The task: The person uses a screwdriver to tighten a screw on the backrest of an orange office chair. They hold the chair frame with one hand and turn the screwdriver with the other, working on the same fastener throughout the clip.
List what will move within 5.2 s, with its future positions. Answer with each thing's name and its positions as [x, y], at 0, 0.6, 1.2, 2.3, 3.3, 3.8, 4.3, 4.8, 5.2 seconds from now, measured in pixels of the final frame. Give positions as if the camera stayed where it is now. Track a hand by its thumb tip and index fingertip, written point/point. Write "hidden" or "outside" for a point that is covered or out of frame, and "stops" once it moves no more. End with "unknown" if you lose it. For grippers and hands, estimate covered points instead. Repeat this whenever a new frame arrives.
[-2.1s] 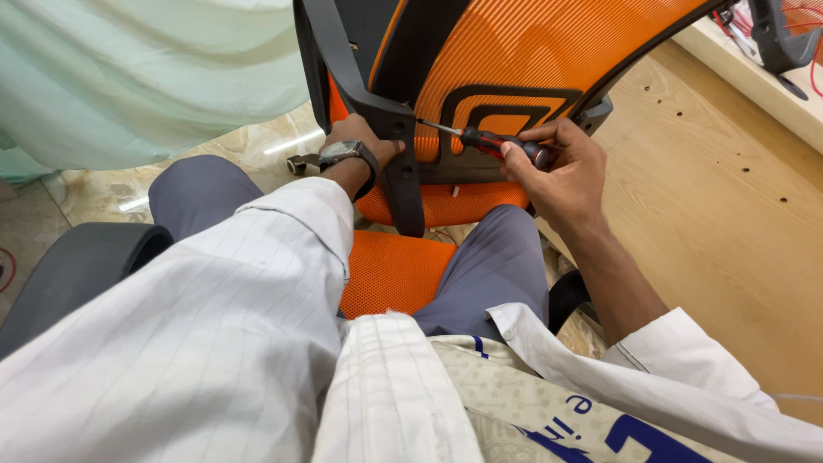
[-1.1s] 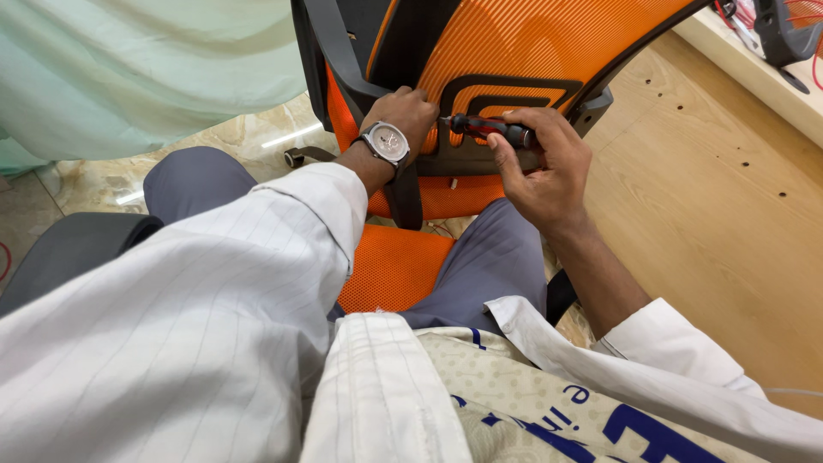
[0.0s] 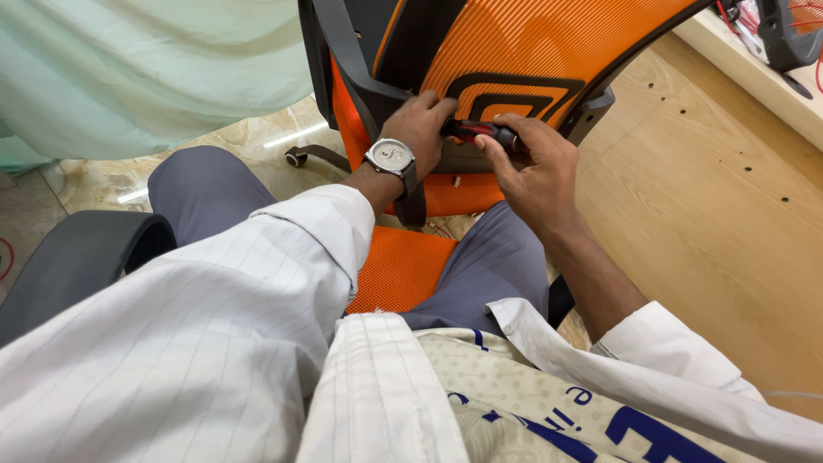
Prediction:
red and black screwdriver: [468, 130] [473, 125] [469, 135] [465, 126] [452, 132] [454, 140] [463, 121] [467, 101] [468, 111]
left hand: [448, 137]/[449, 115] [468, 137]/[471, 114] [471, 150]/[472, 125] [446, 130]/[469, 107] [429, 113]/[441, 104] [447, 105]/[449, 114] [455, 94]/[451, 111] [470, 112]/[475, 92] [372, 108]/[325, 111]
right hand: [480, 141]/[496, 121] [494, 142]/[496, 110] [476, 150]/[486, 124] [478, 139]/[475, 111] [449, 157]/[463, 121] [458, 178]/[456, 135] [471, 146]/[475, 111] [484, 121]/[494, 81] [498, 110]/[496, 89]

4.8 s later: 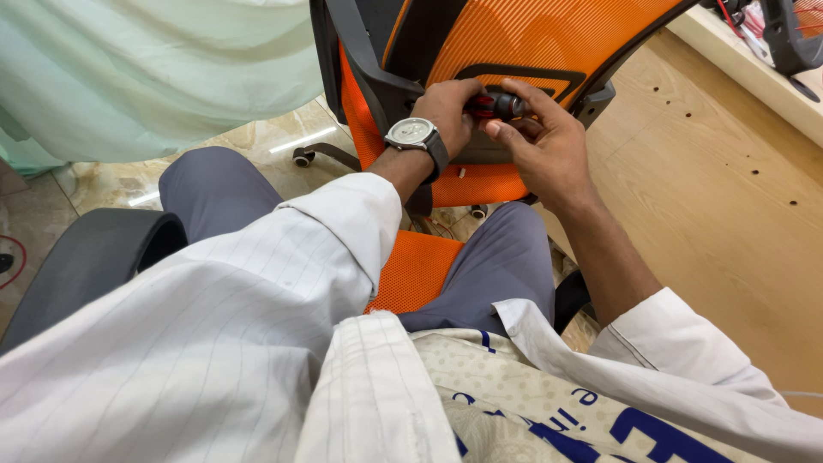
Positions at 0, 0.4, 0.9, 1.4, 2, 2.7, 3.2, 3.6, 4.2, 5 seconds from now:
red and black screwdriver: [476, 104] [477, 114] [479, 120] [476, 118] [471, 123] [461, 122] [464, 120] [474, 126] [475, 117] [471, 113]
left hand: [478, 116]/[484, 95] [381, 111]/[335, 112] [402, 78]/[389, 95] [380, 62]/[392, 66] [381, 82]/[382, 99] [384, 88]/[368, 116] [390, 97]/[366, 120] [472, 153]/[481, 103] [456, 130]/[459, 110] [464, 128]/[464, 97]
right hand: [493, 124]/[504, 85] [506, 113]/[505, 93] [499, 122]/[503, 101] [500, 126]/[504, 109] [496, 128]/[499, 109] [487, 131]/[489, 110] [490, 127]/[490, 108] [490, 130]/[491, 111] [506, 124]/[504, 89] [504, 112]/[505, 102]

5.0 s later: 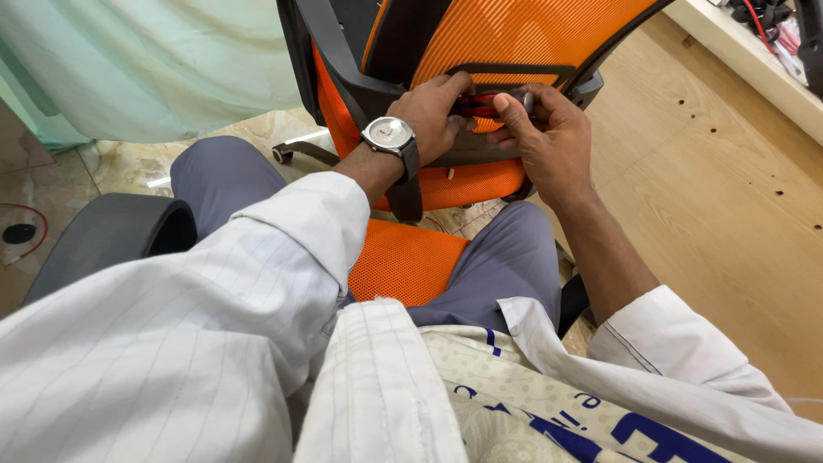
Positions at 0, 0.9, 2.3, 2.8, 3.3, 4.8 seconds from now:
right hand: [504, 105]/[506, 95] [507, 112]/[502, 83] [505, 128]/[496, 93] [514, 106]/[516, 80] [507, 104]/[511, 74] [496, 112]/[485, 68]

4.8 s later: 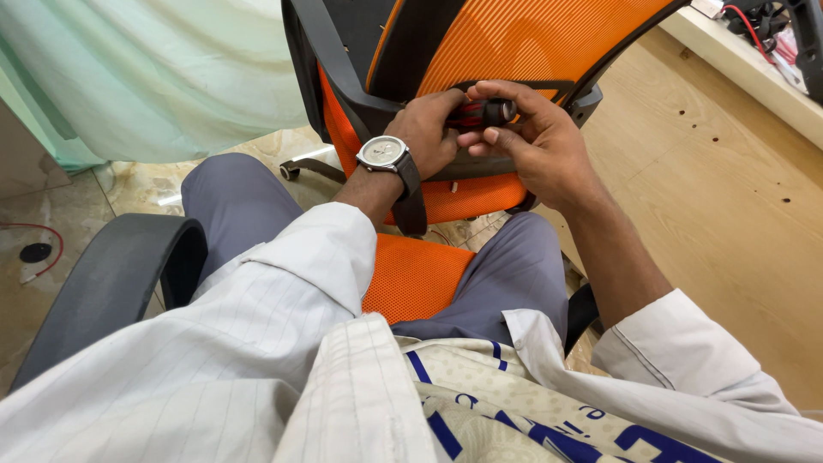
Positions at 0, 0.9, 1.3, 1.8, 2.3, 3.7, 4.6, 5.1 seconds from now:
left hand: [454, 131]/[464, 105] [467, 132]/[463, 105] [465, 133]/[463, 108] [475, 139]/[472, 105] [464, 135]/[452, 101] stops
right hand: [491, 130]/[479, 88] [510, 118]/[500, 91] [503, 124]/[496, 94] [509, 114]/[500, 92] [505, 118]/[502, 91] [502, 129]/[504, 102] [500, 125]/[504, 92] [496, 128]/[486, 98]

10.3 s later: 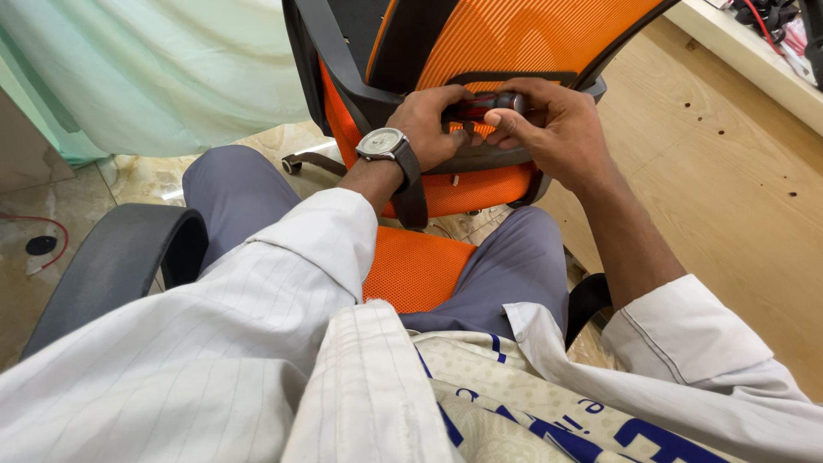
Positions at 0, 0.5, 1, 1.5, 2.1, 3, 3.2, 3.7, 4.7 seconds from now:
left hand: [470, 135]/[467, 105] [470, 138]/[455, 110] [469, 129]/[452, 108] [471, 133]/[453, 116] [471, 135]/[464, 109] [471, 130]/[460, 108] [468, 128]/[463, 109] [479, 122]/[466, 106] [472, 132]/[457, 101]
right hand: [496, 119]/[501, 88] [493, 120]/[501, 95] [495, 119]/[500, 85] [505, 127]/[494, 101] [501, 129]/[514, 124] [509, 117]/[510, 87] [502, 125]/[510, 91] [508, 120]/[508, 81] [496, 124]/[498, 96]

